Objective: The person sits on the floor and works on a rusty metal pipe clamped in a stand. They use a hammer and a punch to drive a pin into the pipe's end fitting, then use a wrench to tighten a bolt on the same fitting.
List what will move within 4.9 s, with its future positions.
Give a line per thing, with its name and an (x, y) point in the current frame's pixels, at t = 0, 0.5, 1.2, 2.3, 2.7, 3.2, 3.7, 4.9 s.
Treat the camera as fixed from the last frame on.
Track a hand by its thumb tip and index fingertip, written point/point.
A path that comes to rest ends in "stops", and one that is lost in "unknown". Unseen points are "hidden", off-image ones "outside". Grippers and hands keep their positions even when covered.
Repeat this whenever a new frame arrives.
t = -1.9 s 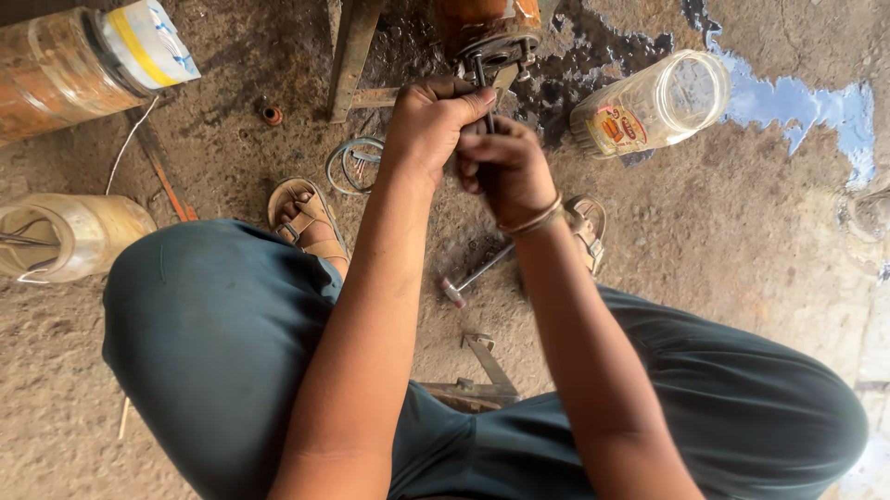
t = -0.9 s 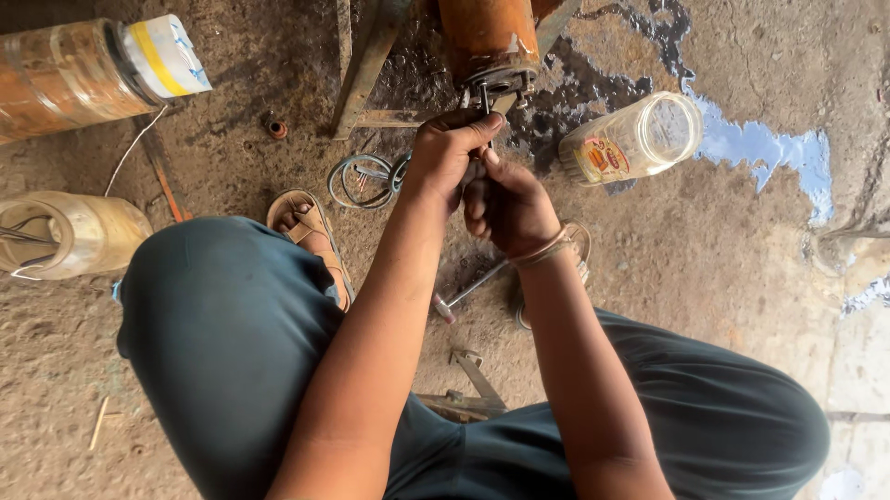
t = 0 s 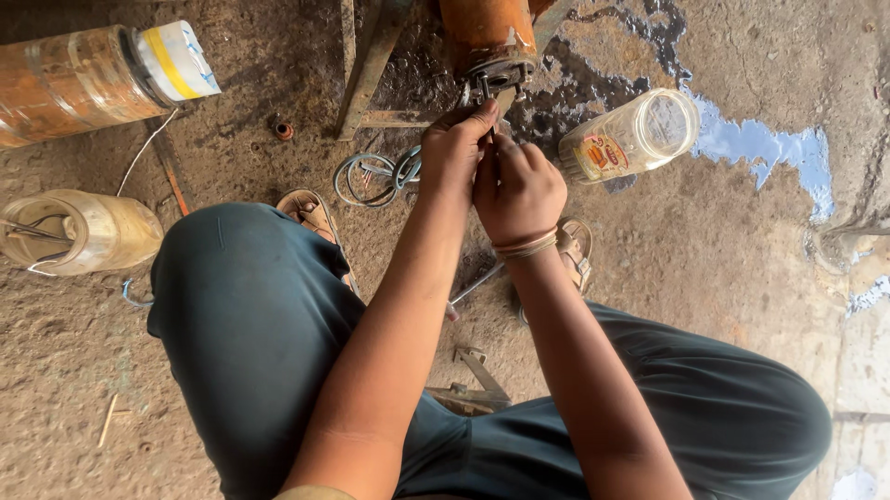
small red-faced hammer with metal handle: (471, 289) (471, 289) (471, 289) (474, 302) (484, 289) (394, 302) (357, 241) (331, 200)
long dark Allen wrench: (491, 118) (501, 124) (506, 155) (272, 218) (279, 241) (298, 257) (295, 245) (269, 211)
left hand: (492, 104)/(494, 110) (498, 107)/(500, 109) (493, 121)/(509, 122) (276, 220)/(256, 234) (293, 243)/(286, 246) (302, 258)/(302, 264) (301, 244)/(295, 260) (272, 225)/(262, 226)
right hand: (494, 151)/(495, 137) (523, 127)/(512, 132) (516, 179)/(507, 181) (464, 306)/(463, 298) (478, 291)/(478, 285) (392, 310)/(391, 316) (357, 261)/(355, 270) (326, 217)/(326, 228)

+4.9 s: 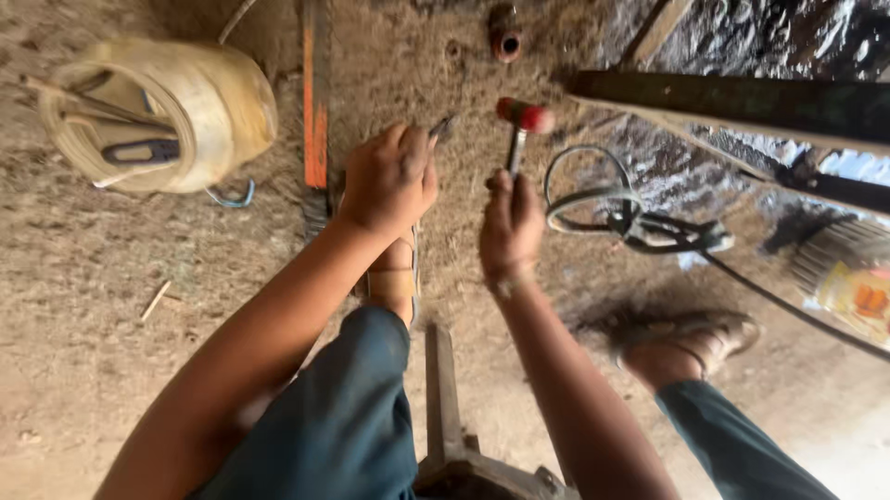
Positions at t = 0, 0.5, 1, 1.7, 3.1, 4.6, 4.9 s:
small red-faced hammer with metal handle: (516, 150) (551, 149) (497, 213) (497, 239) (600, 331) stops
long dark Allen wrench: (434, 132) (428, 137) (311, 155) (385, 95) outside outside outside
knotted grey power cable: (622, 212) (622, 212) (622, 212) (622, 212) (671, 229) (692, 352) (729, 296)
left hand: (428, 152)/(418, 151) (429, 133)/(419, 135) (318, 163)/(313, 163) (393, 89)/(386, 90) (761, 262)/(764, 178) outside outside
right hand: (501, 174)/(487, 181) (529, 186)/(507, 199) (492, 230)/(500, 238) (499, 259)/(508, 265) outside outside outside

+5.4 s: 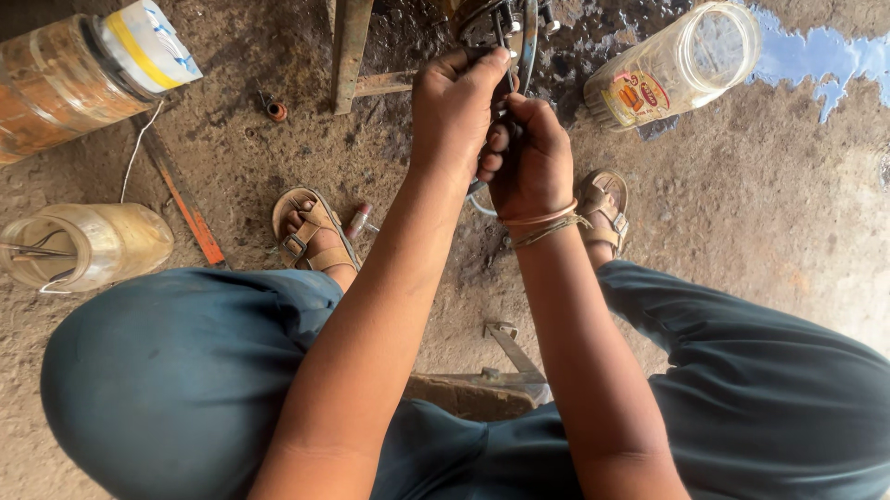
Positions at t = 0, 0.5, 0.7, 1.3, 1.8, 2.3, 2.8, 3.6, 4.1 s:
small red-faced hammer with metal handle: (370, 226) (370, 226) (370, 226) (370, 226) (367, 229) (625, 192) (433, 199) (362, 175) (413, 176)
long dark Allen wrench: (506, 72) (503, 85) (506, 75) (533, 114) (568, 97) (558, 88) (567, 71) (508, 49) (508, 49)
left hand: (500, 51)/(503, 83) (501, 48)/(508, 63) (504, 41)/(512, 60) (528, 71)/(532, 110) (556, 108)/(579, 105) (559, 67)/(568, 87) (569, 55)/(578, 75) (452, 87)/(448, 106) (429, 284)/(409, 166)
right hand: (524, 100)/(509, 113) (524, 86)/(509, 105) (520, 79)/(505, 101) (385, 242)/(393, 225) (366, 242)/(359, 216) (625, 286)/(635, 265) (525, 296)/(500, 299) (391, 256)/(357, 253) (407, 263)/(405, 220)

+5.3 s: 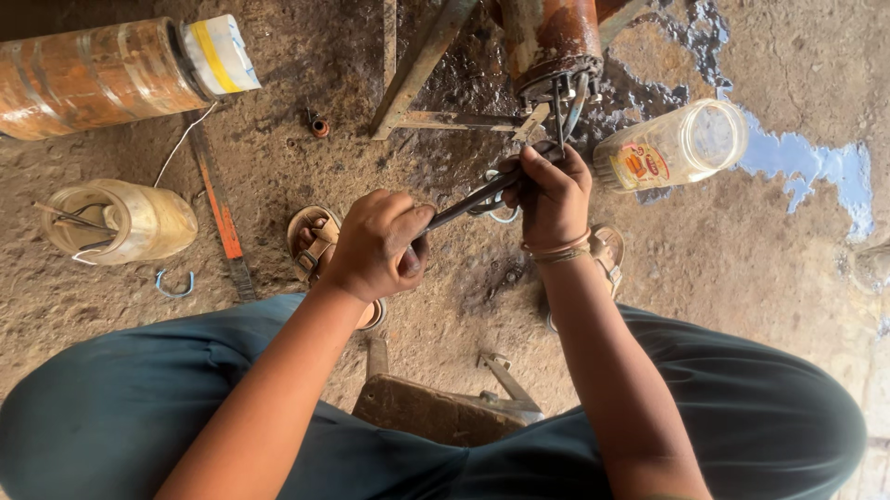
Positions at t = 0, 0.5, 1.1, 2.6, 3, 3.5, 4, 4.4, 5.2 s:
small red-faced hammer with metal handle: (466, 206) (501, 203) (538, 193) (527, 194) (562, 185) (728, 146) (533, 160) (487, 194) (531, 189)
left hand: (420, 236)/(428, 214) (475, 238)/(480, 188) (562, 191)/(559, 189) (545, 196)/(533, 206) (580, 199)/(592, 189) (601, 217)/(577, 220) outside (576, 153)/(547, 170) (553, 132)/(561, 158)
right hand: (531, 149)/(532, 152) (535, 161)/(546, 160) (541, 159)/(552, 162) (568, 195)/(567, 208) (589, 160)/(575, 165) (785, 114)/(806, 109) (405, 147)/(425, 140) (413, 238)/(413, 230) (543, 168)/(527, 160)

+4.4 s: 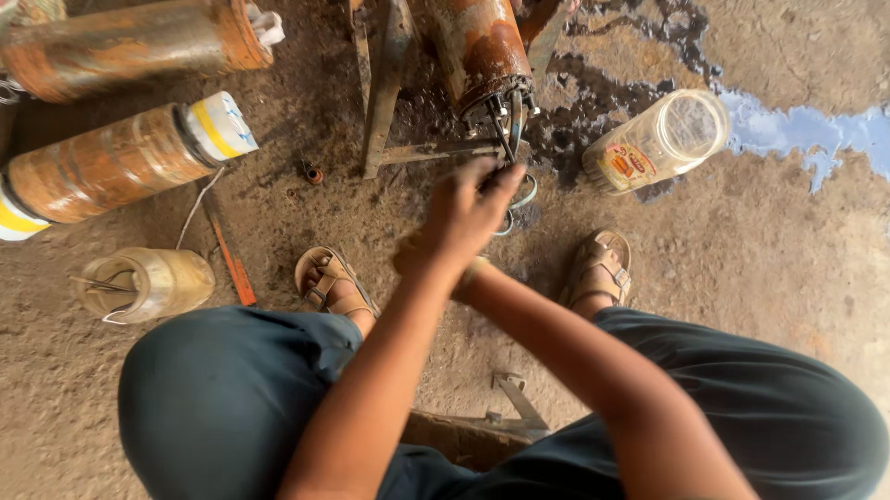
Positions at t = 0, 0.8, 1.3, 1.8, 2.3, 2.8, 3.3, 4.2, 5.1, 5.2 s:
small red-faced hammer with metal handle: (466, 215) (498, 200) (502, 214) (530, 284) (468, 302) stops
long dark Allen wrench: (502, 139) (506, 141) (509, 143) (496, 137) (502, 135) (502, 144) (510, 140) (519, 154) (520, 142) (521, 141)
left hand: (526, 165)/(508, 185) (512, 148)/(526, 171) (521, 151)/(523, 180) (508, 148)/(516, 169) (516, 141)/(511, 173) (515, 135)/(507, 173) (525, 133)/(510, 172) (520, 127)/(512, 152) (524, 122)/(515, 146) (524, 123)/(517, 141)
right hand: (401, 267)/(399, 259) (514, 183)/(498, 178) (504, 191)/(484, 186) (513, 264)/(503, 276) (543, 170)/(532, 179) (513, 174)/(516, 155) (503, 176)/(500, 186) (523, 165)/(530, 182) (521, 146)/(527, 160) (517, 152)/(529, 160)

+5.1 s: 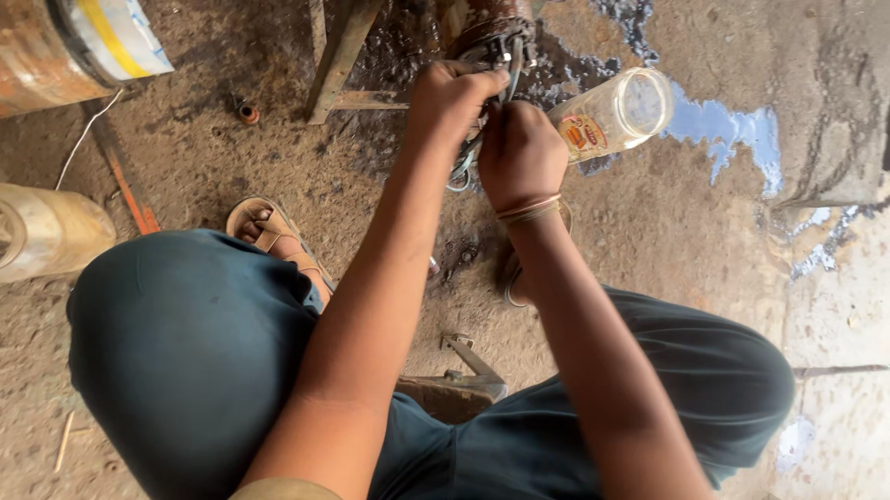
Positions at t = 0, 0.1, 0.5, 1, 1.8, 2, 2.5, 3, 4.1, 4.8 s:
right hand: (500, 101)/(501, 118) (497, 107)/(504, 118) (509, 108)/(488, 123) (528, 120)/(491, 162) (508, 109)/(498, 128) (527, 117)/(499, 126) (502, 124)/(506, 147) (522, 104)/(496, 134) (538, 116)/(502, 160) (516, 109)/(504, 134)

